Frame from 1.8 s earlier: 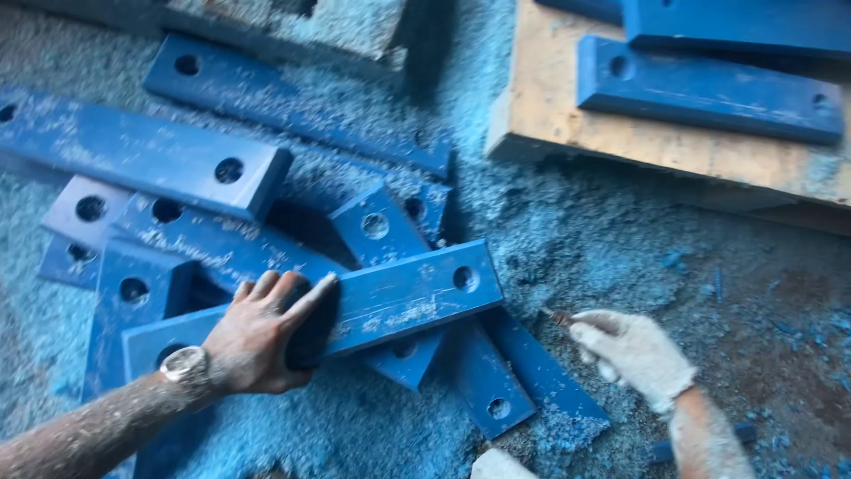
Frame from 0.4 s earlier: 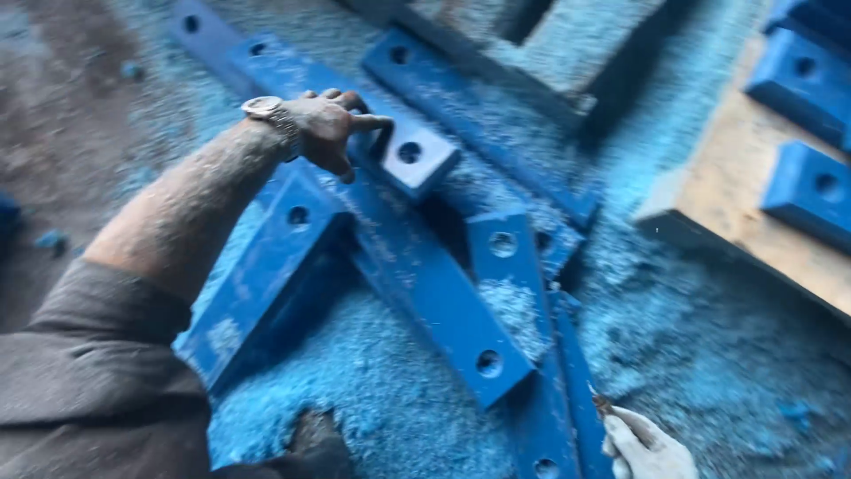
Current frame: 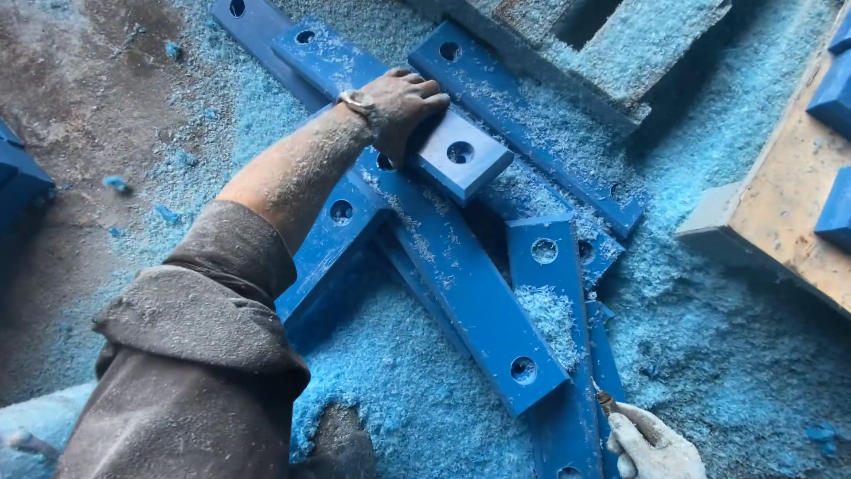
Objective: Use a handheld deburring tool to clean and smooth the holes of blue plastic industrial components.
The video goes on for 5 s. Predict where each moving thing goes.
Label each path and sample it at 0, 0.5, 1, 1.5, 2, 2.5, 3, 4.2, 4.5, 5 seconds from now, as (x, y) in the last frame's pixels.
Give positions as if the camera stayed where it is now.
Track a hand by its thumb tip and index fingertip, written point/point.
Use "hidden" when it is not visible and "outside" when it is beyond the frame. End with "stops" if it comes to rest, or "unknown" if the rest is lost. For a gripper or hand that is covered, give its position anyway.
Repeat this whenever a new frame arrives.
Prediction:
handheld deburring tool: (606, 400) (723, 419) (673, 407) (640, 369) (626, 403) (595, 366) (644, 373) (785, 386) (749, 381) (716, 370)
blue plastic plate with two holes: (390, 109) (478, 245) (498, 252) (491, 250) (491, 251) (490, 251) (493, 253) (477, 245) (473, 243) (492, 227)
left hand: (393, 165)/(449, 100) (503, 349)/(579, 280) (536, 382)/(600, 303) stops
right hand: (618, 419)/(612, 413) (735, 447)/(730, 428) (674, 425)/(678, 403) (648, 381)/(669, 380) (633, 421)/(662, 434) (598, 376)/(628, 397) (641, 381)/(671, 407) (804, 415)/(780, 391) (758, 403)/(752, 381) (726, 397)/(725, 374)

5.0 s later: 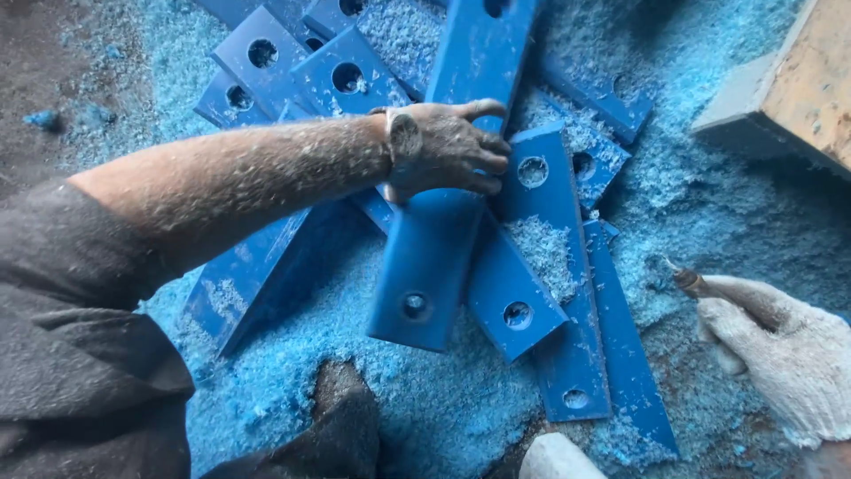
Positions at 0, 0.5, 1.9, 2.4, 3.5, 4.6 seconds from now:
handheld deburring tool: (702, 286) (685, 308) (641, 303) (589, 291) (610, 278) (652, 277)
blue plastic plate with two holes: (455, 160) (473, 179) stops
left hand: (397, 208)/(489, 186) (480, 256)/(542, 171) (516, 282)/(573, 196) (510, 278)/(571, 197) (510, 277)/(573, 198) (517, 279)/(579, 196)
right hand: (713, 313)/(712, 289) (686, 326)/(690, 309) (642, 314)/(672, 337) (597, 304)/(623, 321) (613, 288)/(646, 299) (654, 283)/(693, 301)

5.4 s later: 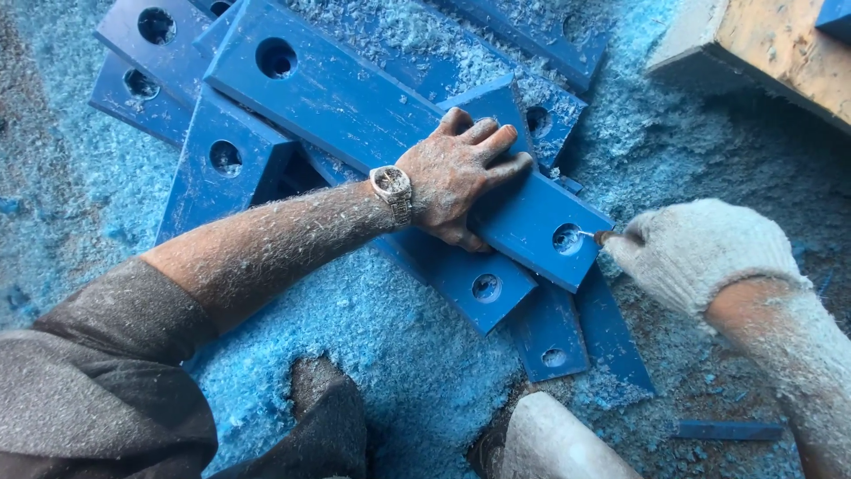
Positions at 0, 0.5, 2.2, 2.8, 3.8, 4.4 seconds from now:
handheld deburring tool: (606, 238) (637, 315) (618, 272) (713, 287) (640, 268) (590, 274)
blue plastic plate with two holes: (416, 146) (441, 164) hidden hidden hidden hidden
blue plastic plate with two holes: (213, 193) (213, 193) (249, 253) (429, 202) (444, 186) (438, 184)
left hand: (473, 248)/(528, 156) (415, 218)/(499, 138) (298, 275)/(221, 198) (481, 272)/(541, 176) (527, 288)/(571, 197) (525, 287)/(568, 195)
right hand: (609, 239)/(649, 255) (658, 330)/(649, 323) (641, 287)/(628, 281) (714, 313)/(714, 284) (650, 279)/(668, 277) (597, 278)/(622, 289)

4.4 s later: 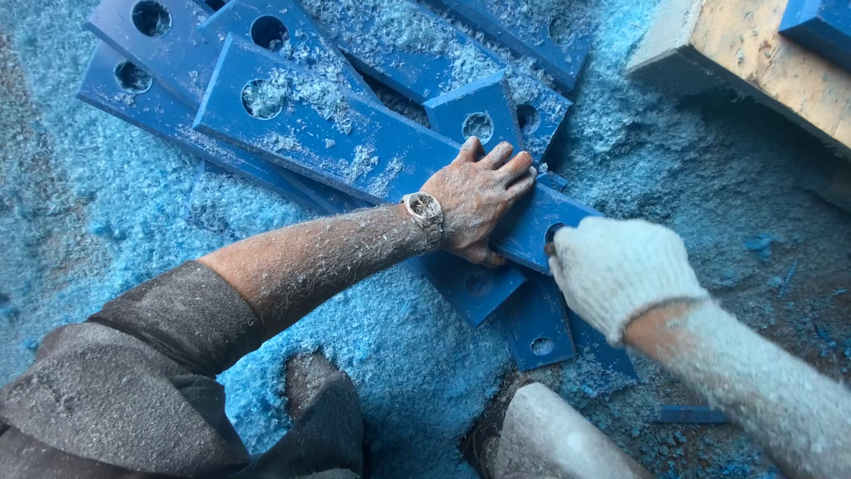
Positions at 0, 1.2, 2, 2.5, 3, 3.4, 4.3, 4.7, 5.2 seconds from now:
handheld deburring tool: (551, 249) (653, 243) (599, 229) (559, 189) (577, 199) (554, 233) (569, 227) (639, 313) (587, 340)
blue plastic plate with two holes: (402, 162) (386, 138) (374, 179) (374, 188) (371, 188) (368, 188) (370, 189) (402, 187) (539, 294)
left hand: (491, 267)/(532, 173) (428, 154)/(387, 43) (452, 248)/(478, 143) (458, 256)/(471, 145) (455, 257)/(472, 149) (456, 256)/(471, 148) (452, 248)/(468, 141) (360, 244)/(415, 144) (454, 306)/(486, 288)
right hand: (557, 252)/(582, 263) (664, 255)/(659, 239) (606, 245)/(606, 222) (571, 199)/(596, 189) (585, 211)/(607, 209) (559, 242)/(586, 247) (572, 223)/(589, 231) (654, 323)/(635, 317) (607, 351)/(586, 346)

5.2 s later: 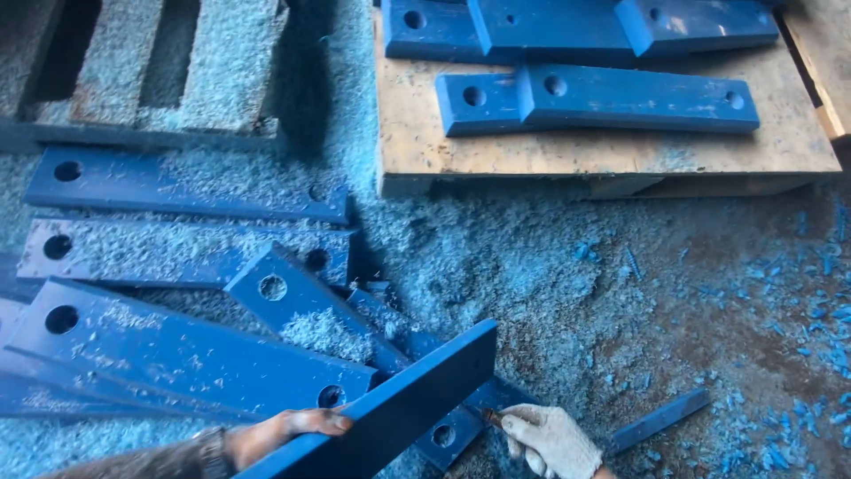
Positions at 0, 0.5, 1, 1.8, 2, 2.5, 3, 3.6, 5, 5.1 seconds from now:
handheld deburring tool: (493, 416) (484, 425) (481, 428) (428, 355) (410, 342) (349, 340) (363, 343) hidden (335, 339) (341, 335)
blue plastic plate with two holes: (379, 415) (703, 153) (687, 70) hidden hidden hidden hidden hidden hidden hidden
blue plastic plate with two holes: (193, 357) (193, 357) (193, 357) (259, 404) stops
left hand: (304, 473)/(335, 435) (676, 184)/(733, 139) (399, 319)/(414, 287) (295, 444)/(296, 349) (298, 435)/(288, 345) (317, 416)/(275, 334) (316, 419)/(276, 334) stops
right hand: (511, 419)/(500, 422) (501, 433)/(493, 430) (497, 437)/(489, 434) (439, 372)/(433, 350) (417, 352)/(421, 332) (357, 342)/(367, 322) (370, 349)/(390, 336) (318, 379)/(348, 376) (338, 341)/(361, 327) (341, 337)/(370, 325)

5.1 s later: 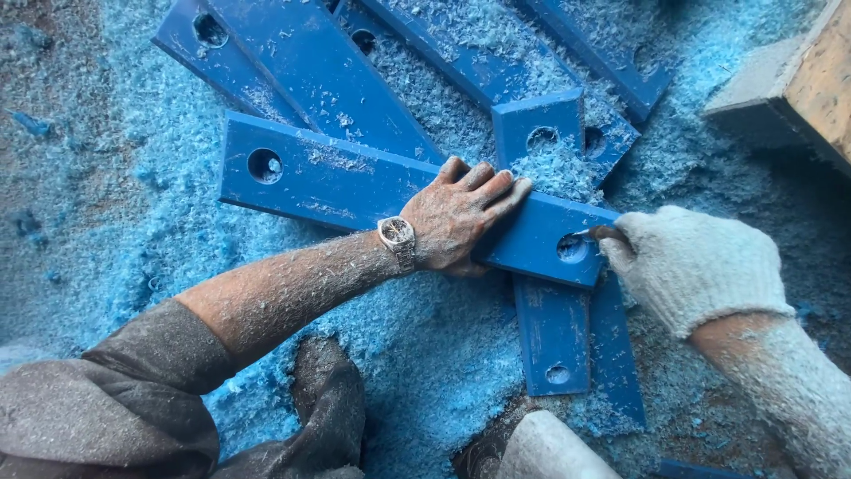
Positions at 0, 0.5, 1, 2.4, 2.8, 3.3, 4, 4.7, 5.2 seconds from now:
handheld deburring tool: (602, 233) (608, 285) (634, 260) (682, 254) (630, 212) (630, 214) (622, 252) (614, 291) (663, 347)
blue plastic plate with two holes: (415, 201) (411, 198) (450, 215) (426, 199) (422, 196) (424, 198) (426, 199) (429, 200) (400, 248)
left hand: (477, 271)/(529, 180) (472, 251)/(528, 191) (496, 256)/(502, 192) (483, 252)/(537, 149) (495, 247)/(536, 143) (495, 251)/(537, 145) (493, 255)/(538, 157) (486, 259)/(523, 150) (351, 299)/(394, 216)
right hand: (610, 238)/(643, 248) (620, 299)/(635, 298) (643, 283)/(651, 271) (689, 270)/(693, 251) (638, 221)/(678, 219) (642, 225)/(676, 229) (590, 227)/(603, 235) (619, 307)/(629, 300) (667, 363)/(663, 356)

